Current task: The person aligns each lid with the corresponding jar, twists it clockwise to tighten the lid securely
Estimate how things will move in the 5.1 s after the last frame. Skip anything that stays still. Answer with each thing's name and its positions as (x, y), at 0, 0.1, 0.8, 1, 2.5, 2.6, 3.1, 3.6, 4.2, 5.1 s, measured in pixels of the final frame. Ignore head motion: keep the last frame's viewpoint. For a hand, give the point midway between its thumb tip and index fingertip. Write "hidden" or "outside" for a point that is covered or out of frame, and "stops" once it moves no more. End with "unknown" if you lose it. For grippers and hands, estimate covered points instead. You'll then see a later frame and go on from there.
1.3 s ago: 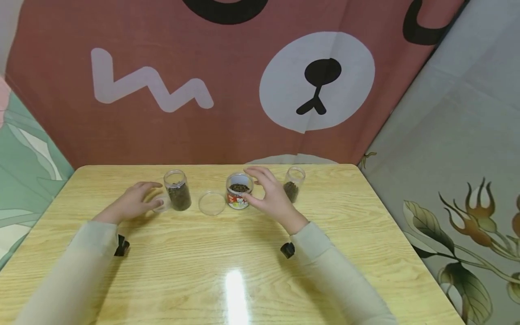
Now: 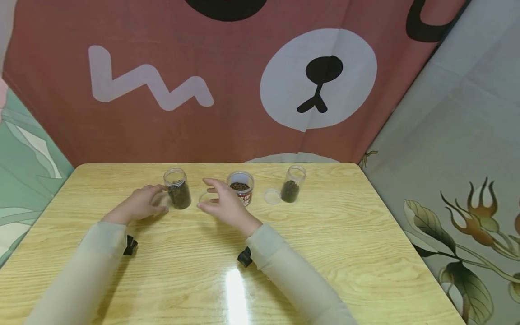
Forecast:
tall clear jar of dark beans: (178, 190) (178, 190) (178, 190) (178, 190) (177, 188) (177, 188) (177, 188) (178, 193) (179, 200) (180, 205)
translucent round plastic lid: (163, 201) (163, 201) (163, 201) (163, 201) (163, 201) (163, 201) (163, 201) (163, 201) (160, 200) (156, 193)
right hand: (202, 192) (200, 193) (191, 190) (187, 189) (178, 188) (178, 188) (179, 188) (179, 196) (180, 203) (181, 208)

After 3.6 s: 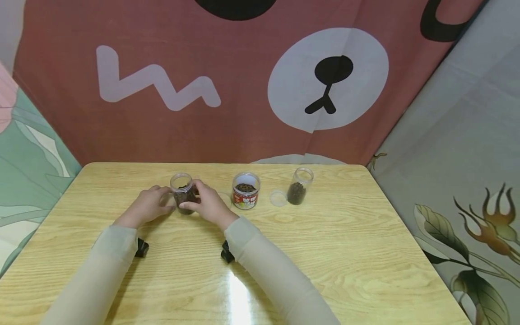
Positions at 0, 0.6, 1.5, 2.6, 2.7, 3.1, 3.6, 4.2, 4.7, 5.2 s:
tall clear jar of dark beans: (184, 193) (185, 201) (186, 206) (187, 209) (187, 210) (189, 212) stops
translucent round plastic lid: (167, 200) (166, 201) (162, 193) (165, 183) (165, 182) (167, 178) (162, 181) (164, 186) (169, 187) (172, 188)
left hand: (175, 200) (174, 200) (174, 191) (168, 179) (168, 179) (169, 174) (166, 176) (165, 183) (167, 190) (171, 193)
right hand: (185, 196) (186, 203) (187, 209) (189, 212) (189, 213) (190, 215) stops

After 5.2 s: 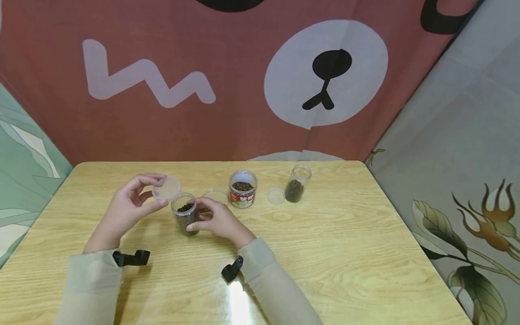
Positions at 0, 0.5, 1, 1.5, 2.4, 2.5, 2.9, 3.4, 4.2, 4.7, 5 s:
translucent round plastic lid: (167, 189) (173, 195) (181, 199) stops
left hand: (166, 194) (172, 200) (177, 203) (179, 204) (181, 206) (181, 206) (181, 207) (181, 208) (183, 201) stops

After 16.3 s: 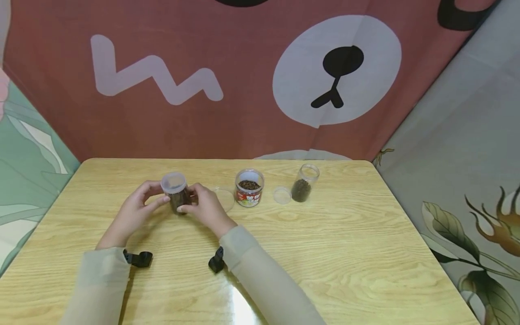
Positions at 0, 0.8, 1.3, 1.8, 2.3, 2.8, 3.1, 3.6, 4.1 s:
left hand: (169, 191) (168, 187) (168, 186) (166, 184) (162, 180) (163, 178) (164, 179) (180, 183) (204, 195)
right hand: (183, 200) (182, 195) (182, 195) (182, 193) (188, 192) (209, 182) (224, 178) (246, 171) (261, 168)

